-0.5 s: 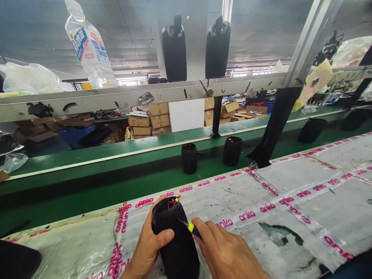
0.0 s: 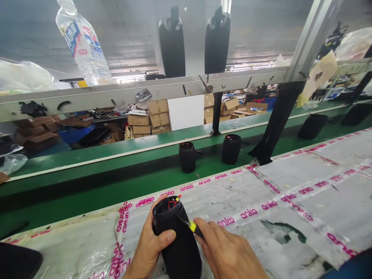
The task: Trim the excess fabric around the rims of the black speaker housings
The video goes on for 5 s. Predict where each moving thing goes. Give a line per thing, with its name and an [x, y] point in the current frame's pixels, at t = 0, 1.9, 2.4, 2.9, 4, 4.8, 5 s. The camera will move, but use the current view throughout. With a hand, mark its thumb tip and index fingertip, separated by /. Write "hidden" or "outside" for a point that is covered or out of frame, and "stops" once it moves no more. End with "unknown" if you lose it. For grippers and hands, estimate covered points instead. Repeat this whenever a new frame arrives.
black fabric-covered speaker housing: [177, 239] [142, 238] [162, 243] [167, 247] [169, 249] [155, 243] [158, 243]
yellow and black utility knife: [196, 230] hidden hidden [202, 237] [188, 230] [193, 239] [191, 238]
left hand: [174, 228]/[164, 198] [134, 210]/[132, 199] [140, 227]/[158, 205] [170, 233]/[157, 202] [178, 236]/[164, 203] [137, 212]/[154, 209] [134, 213]/[155, 208]

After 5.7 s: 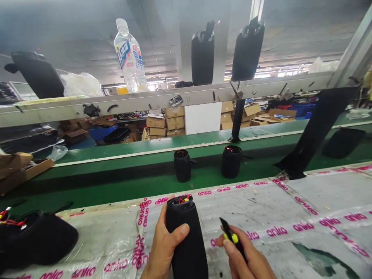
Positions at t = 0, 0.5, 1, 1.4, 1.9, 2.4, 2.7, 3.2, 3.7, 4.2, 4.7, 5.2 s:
black fabric-covered speaker housing: [187, 240] [189, 241] [190, 242] [190, 243] [192, 242] [190, 241] [191, 241] [189, 246] [190, 249] [185, 246] [188, 250] [189, 250]
yellow and black utility knife: [211, 236] [207, 232] [208, 232] [207, 233] [203, 230] [204, 228] [205, 229] [210, 235] [212, 236] [223, 232] [212, 235] [211, 236]
left hand: [188, 222]/[176, 198] [198, 225]/[177, 200] [193, 224]/[174, 199] [195, 226]/[178, 202] [196, 220]/[178, 201] [189, 215]/[172, 198] [189, 218]/[173, 198] [199, 227]/[179, 195] [200, 232]/[182, 198] [197, 228]/[182, 199] [199, 232]/[184, 201] [199, 232]/[184, 200]

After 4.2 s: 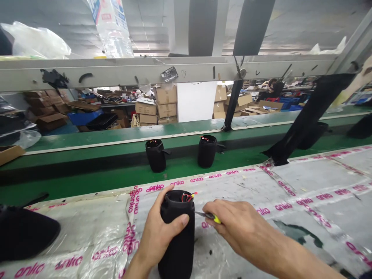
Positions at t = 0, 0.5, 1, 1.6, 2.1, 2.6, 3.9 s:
yellow and black utility knife: [216, 219] [204, 222] [204, 223] [205, 222] [203, 223] [204, 213] [212, 212]
left hand: [190, 217]/[174, 188] [191, 221]/[176, 190] [192, 221]/[176, 189] [191, 221]/[176, 190] [192, 220]/[175, 191] [191, 216]/[174, 189] [185, 210]/[170, 188]
right hand: [213, 219]/[207, 220] [217, 219]/[205, 222] [221, 222]/[204, 222] [218, 219]/[205, 221] [225, 222]/[205, 221] [214, 214]/[206, 219] [206, 212]/[202, 211]

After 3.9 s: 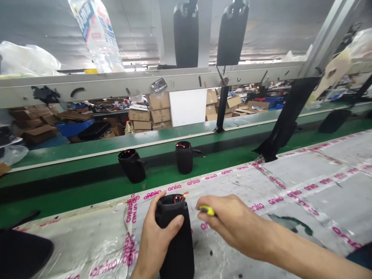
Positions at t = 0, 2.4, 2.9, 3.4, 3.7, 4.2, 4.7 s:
black fabric-covered speaker housing: [176, 238] [107, 212] stops
black fabric-covered speaker housing: [132, 166] [120, 166] [159, 177] [201, 189] [214, 211] [218, 224] [220, 230]
black fabric-covered speaker housing: [184, 157] [176, 160] [248, 155] [298, 165] [307, 167] stops
yellow and black utility knife: [209, 211] [177, 153] [254, 146] [317, 154] [323, 168] [262, 210] [244, 223]
left hand: [183, 212]/[167, 192] [124, 156]/[114, 153] unknown
right hand: [202, 212]/[199, 211] [174, 159]/[174, 153] [254, 152]/[255, 144] [308, 160]/[310, 155] [314, 168]/[311, 165] [263, 212]/[253, 209] [251, 226]/[245, 225]

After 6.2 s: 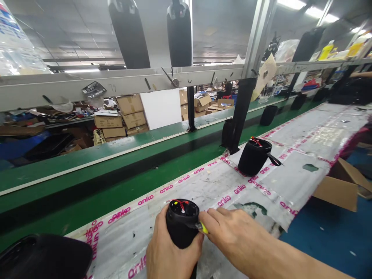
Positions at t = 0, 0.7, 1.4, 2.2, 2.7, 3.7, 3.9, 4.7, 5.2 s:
black fabric-covered speaker housing: [183, 236] [178, 247] [179, 250] [179, 246] [181, 249] [180, 252] [178, 254] [180, 251] [177, 254]
yellow and black utility knife: [204, 228] [217, 230] [203, 233] [199, 231] [198, 233] [198, 238] [197, 240] [202, 239] [215, 219]
left hand: [192, 228]/[170, 205] [185, 230]/[172, 208] [186, 234]/[172, 209] [189, 234]/[175, 208] [191, 236]/[172, 209] [188, 237]/[168, 210] [190, 242]/[179, 216] [191, 237]/[175, 213] [188, 234]/[180, 214]
right hand: [221, 230]/[207, 229] [217, 231]/[216, 234] [222, 235]/[206, 235] [214, 234]/[205, 239] [214, 235]/[204, 239] [216, 240]/[203, 241] [209, 239]/[202, 241] [226, 243]/[206, 238] [209, 224]/[205, 220]

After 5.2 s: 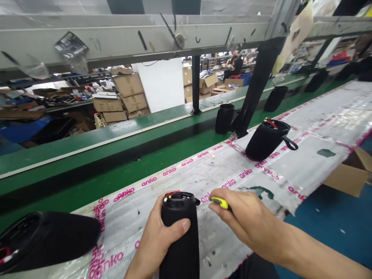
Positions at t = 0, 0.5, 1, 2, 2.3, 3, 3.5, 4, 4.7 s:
black fabric-covered speaker housing: [180, 235] [181, 231] [182, 231] [180, 231] [183, 233] [187, 236] [186, 235] [186, 228] [184, 231]
yellow and black utility knife: [221, 203] [207, 221] [204, 217] [214, 204] [204, 209] [206, 211] [197, 207] [239, 200] [212, 196]
left hand: [191, 217]/[183, 197] [191, 215]/[168, 186] [190, 217]/[166, 184] [193, 210]/[169, 183] [189, 212]/[165, 183] [197, 218]/[177, 187] [197, 209]/[171, 186] [193, 206]/[171, 183] [194, 229]/[180, 181]
right hand: [215, 208]/[210, 204] [204, 223]/[203, 221] [208, 216]/[207, 220] [207, 205]/[203, 203] [203, 212]/[205, 212] [220, 208]/[214, 215] [219, 207]/[210, 212] [226, 205]/[222, 198] [199, 206]/[196, 198]

